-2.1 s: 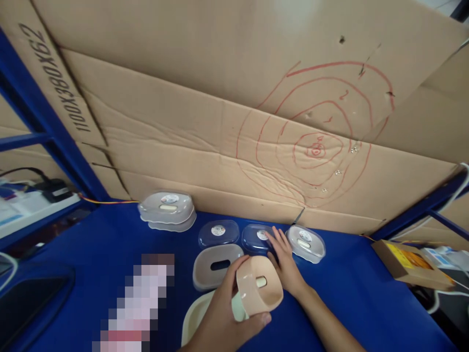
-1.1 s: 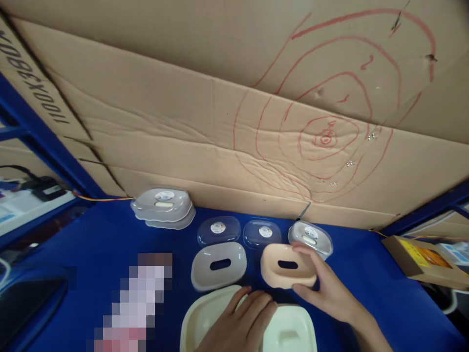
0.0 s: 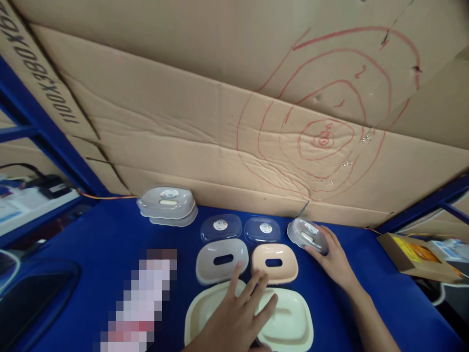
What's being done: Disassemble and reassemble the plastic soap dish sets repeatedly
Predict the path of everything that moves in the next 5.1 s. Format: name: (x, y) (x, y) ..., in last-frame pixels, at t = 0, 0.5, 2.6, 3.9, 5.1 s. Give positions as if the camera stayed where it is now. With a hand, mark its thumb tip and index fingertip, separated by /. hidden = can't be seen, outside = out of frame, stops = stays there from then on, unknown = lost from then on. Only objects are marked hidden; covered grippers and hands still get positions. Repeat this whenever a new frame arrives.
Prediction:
clear soap dish lid with sticker: (307, 234) (278, 273) (299, 235) stops
grey slotted soap dish tray: (221, 262) (221, 262) (221, 262) (221, 262) (193, 320)
light grey slotted soap dish tray: (307, 240) (269, 288) (306, 267) (310, 268) (310, 268)
cream soap dish base: (208, 311) (208, 311) (208, 311) (208, 311) (208, 349)
cream soap dish base: (307, 238) (272, 280) hidden (335, 325) (348, 322)
left hand: (268, 350)/(280, 299) (268, 317)/(249, 254) outside/(275, 291) (246, 306)/(252, 269) outside/(168, 310)
right hand: (307, 244)/(314, 226) (290, 312)/(281, 254) (306, 289)/(303, 246) (338, 341)/(336, 307) (231, 328)/(216, 311)

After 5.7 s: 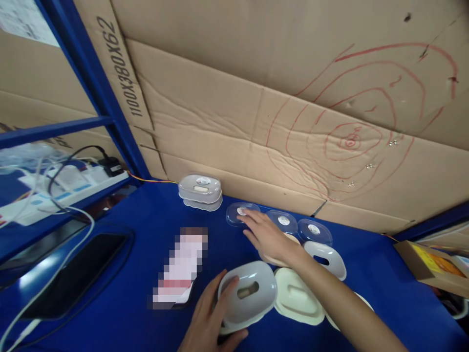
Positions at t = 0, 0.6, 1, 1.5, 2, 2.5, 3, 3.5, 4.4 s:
clear soap dish lid with sticker: (240, 213) (243, 225) (250, 286) (245, 294) (284, 260) (284, 263) (285, 262) (287, 264) (284, 266)
grey slotted soap dish tray: (248, 293) (243, 308) (249, 296) (248, 304) (286, 274) (281, 271) (279, 268) (280, 269) (277, 275)
cream soap dish base: (248, 290) (244, 307) (258, 302) (276, 296) (296, 289) (285, 282) (288, 286) (286, 285) hidden
left hand: (230, 323)/(236, 281) (230, 337)/(224, 281) (245, 312)/(231, 257) (236, 318)/(235, 263) (291, 307)/(277, 235) (280, 296)/(266, 233) (274, 281)/(261, 235) (273, 275)/(261, 237) (273, 281)/(266, 236)
right hand: (247, 233)/(238, 220) (244, 248)/(240, 215) (256, 327)/(249, 274) (261, 340)/(251, 281) (290, 301)/(294, 258) (295, 296)/(289, 259) (292, 296)/(291, 256) (292, 293)/(293, 256) (277, 326)/(286, 256)

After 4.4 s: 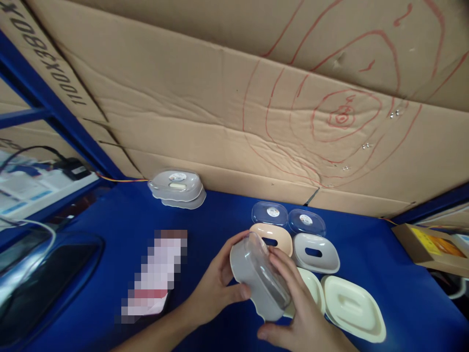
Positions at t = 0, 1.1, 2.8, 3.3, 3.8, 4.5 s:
clear soap dish lid with sticker: (267, 267) (262, 269) (228, 205) stops
grey slotted soap dish tray: (258, 279) (257, 282) (228, 212) stops
cream soap dish base: hidden (258, 274) (227, 210) stops
cream soap dish base: (311, 290) (311, 290) (303, 285) (280, 285) (270, 281) (252, 275)
left hand: (246, 292)/(247, 235) (245, 294)/(248, 235) (220, 200)/(218, 197) (233, 227)/(225, 210) unknown
right hand: (257, 335)/(268, 257) (275, 319)/(272, 266) (263, 301)/(269, 294) (255, 308)/(252, 308) (293, 288)/(281, 267) (285, 272)/(275, 259)

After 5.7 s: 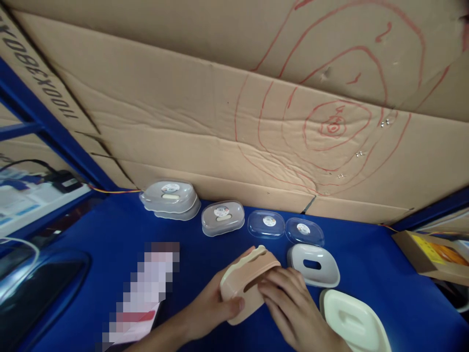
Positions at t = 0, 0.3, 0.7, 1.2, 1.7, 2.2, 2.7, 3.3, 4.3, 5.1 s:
clear soap dish lid with sticker: (266, 224) (266, 224) (266, 224) (266, 224) (268, 251) (278, 261) (248, 273) (249, 275) (250, 272) (260, 216)
peach slotted soap dish tray: (249, 284) (255, 304) (255, 304) (234, 262) (228, 252) (242, 276) (245, 281) (247, 282) (249, 279) (257, 221)
cream soap dish base: (245, 260) (250, 271) (258, 299) (235, 259) (229, 249) (243, 274) (246, 276) (248, 278) (250, 275) (259, 221)
left hand: (246, 298)/(257, 248) (244, 323)/(265, 268) (244, 304)/(256, 272) (223, 250)/(232, 242) (212, 237)/(224, 231) (229, 244)/(242, 255) (234, 250)/(256, 258) (237, 251)/(263, 260) (236, 249)/(258, 257) (236, 264)/(246, 262)
right hand: (273, 297)/(260, 286) (280, 287)/(280, 256) (282, 282)/(272, 262) (274, 259)/(271, 239) (257, 282)/(259, 250) (299, 256)/(290, 243) (259, 305)/(252, 290) (259, 307)/(254, 284) (262, 301)/(255, 275) (270, 230)/(260, 220)

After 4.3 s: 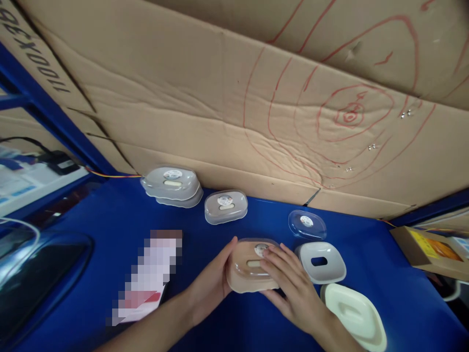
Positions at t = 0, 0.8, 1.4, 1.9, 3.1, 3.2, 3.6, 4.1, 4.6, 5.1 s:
clear soap dish lid with sticker: (254, 260) (264, 206) stops
clear soap dish lid with sticker: (307, 224) (307, 224) (307, 224) (307, 224) (307, 224) (307, 224) (307, 224) (302, 227) (278, 266) (258, 282)
peach slotted soap dish tray: (252, 267) (261, 212) stops
light grey slotted soap dish tray: (321, 263) (321, 263) (321, 263) (321, 263) (295, 243) (268, 262) (248, 273) (249, 270) (252, 283) (249, 288)
cream soap dish base: (254, 263) (262, 211) stops
cream soap dish base: (355, 316) (355, 316) (355, 316) (308, 301) (248, 272) (238, 279) (249, 269) (248, 266) (253, 279) (250, 281)
left hand: (240, 238)/(262, 246) (240, 252)/(249, 250) (245, 258)/(255, 264) (251, 265)/(261, 267) (239, 245)/(265, 252) (240, 246)/(266, 253) (239, 244)/(262, 260) (237, 241)/(251, 254) (243, 247)/(263, 264) (244, 250)/(256, 264)
right hand: (265, 287)/(259, 264) (274, 221)/(263, 211) (322, 285)/(319, 262) (295, 321)/(283, 310) (289, 269)/(290, 250) (276, 283)/(273, 264) (258, 306)/(245, 289) (296, 240)/(296, 224) (273, 295)/(271, 249) (256, 336)/(256, 268)

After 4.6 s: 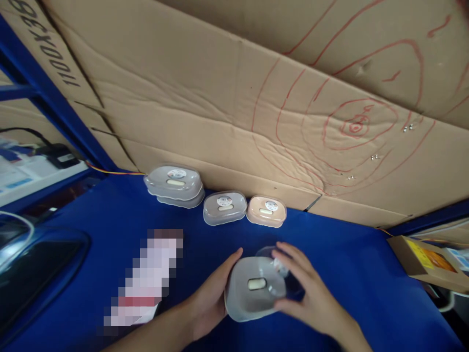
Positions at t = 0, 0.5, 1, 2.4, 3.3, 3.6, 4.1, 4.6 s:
clear soap dish lid with sticker: (225, 204) (225, 204) (225, 204) (225, 204) (246, 258) (229, 236) (230, 243) (230, 243)
clear soap dish lid with sticker: (279, 271) (260, 286) (259, 284) (305, 226) stops
grey slotted soap dish tray: (225, 211) (225, 211) (225, 211) (225, 211) (250, 289) (252, 305) (254, 289) (262, 272)
light grey slotted soap dish tray: (254, 287) (252, 293) (253, 291) (303, 231) (308, 232) stops
cream soap dish base: (226, 207) (226, 207) (226, 207) hidden (249, 282) (255, 299) (254, 284) (262, 306)
cream soap dish base: (256, 284) (253, 287) (254, 283) hidden (307, 230) stops
left hand: (246, 250)/(265, 268) (246, 254)/(257, 268) (245, 253)/(256, 266) (237, 248)/(243, 223) (245, 272)/(242, 245) (229, 248)/(228, 230) (252, 325)/(266, 263) (254, 267)/(264, 270)
right hand: (274, 300)/(273, 254) (256, 342)/(258, 272) (257, 340)/(258, 271) (306, 242)/(308, 222) (288, 262)/(285, 238) (259, 344)/(252, 290) (256, 325)/(255, 282) (292, 296)/(283, 293)

